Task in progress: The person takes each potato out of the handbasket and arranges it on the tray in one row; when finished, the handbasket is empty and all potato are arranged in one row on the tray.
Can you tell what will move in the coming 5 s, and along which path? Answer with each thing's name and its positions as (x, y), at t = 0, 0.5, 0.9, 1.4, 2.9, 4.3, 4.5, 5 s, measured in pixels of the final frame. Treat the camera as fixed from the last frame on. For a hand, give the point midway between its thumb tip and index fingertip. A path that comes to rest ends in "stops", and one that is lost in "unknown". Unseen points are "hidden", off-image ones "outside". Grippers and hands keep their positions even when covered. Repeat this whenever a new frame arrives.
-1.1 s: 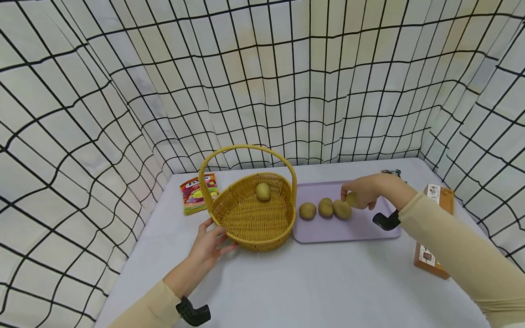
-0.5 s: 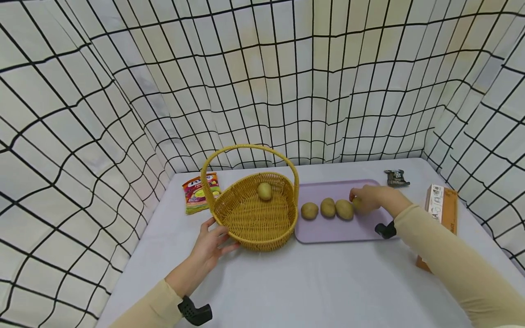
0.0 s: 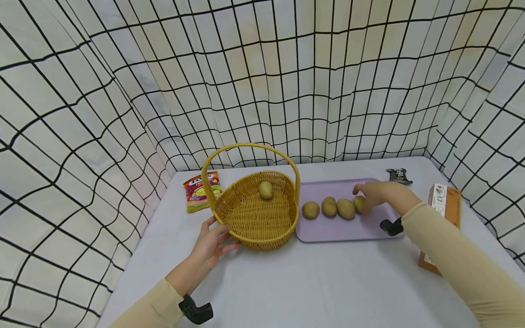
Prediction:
yellow-brown potato: (266, 190) (266, 190) (266, 190) (266, 190) hidden (283, 214) (285, 214) hidden
right hand: (347, 203) (333, 199) (312, 199) (283, 208) (244, 187) (268, 217) (268, 215) (276, 212)

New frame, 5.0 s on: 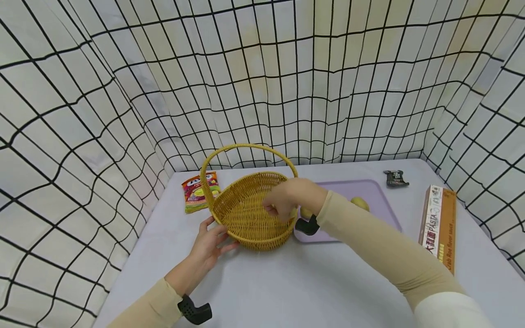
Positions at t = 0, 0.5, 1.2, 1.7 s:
right hand: (275, 212) (292, 207) (339, 198) unknown

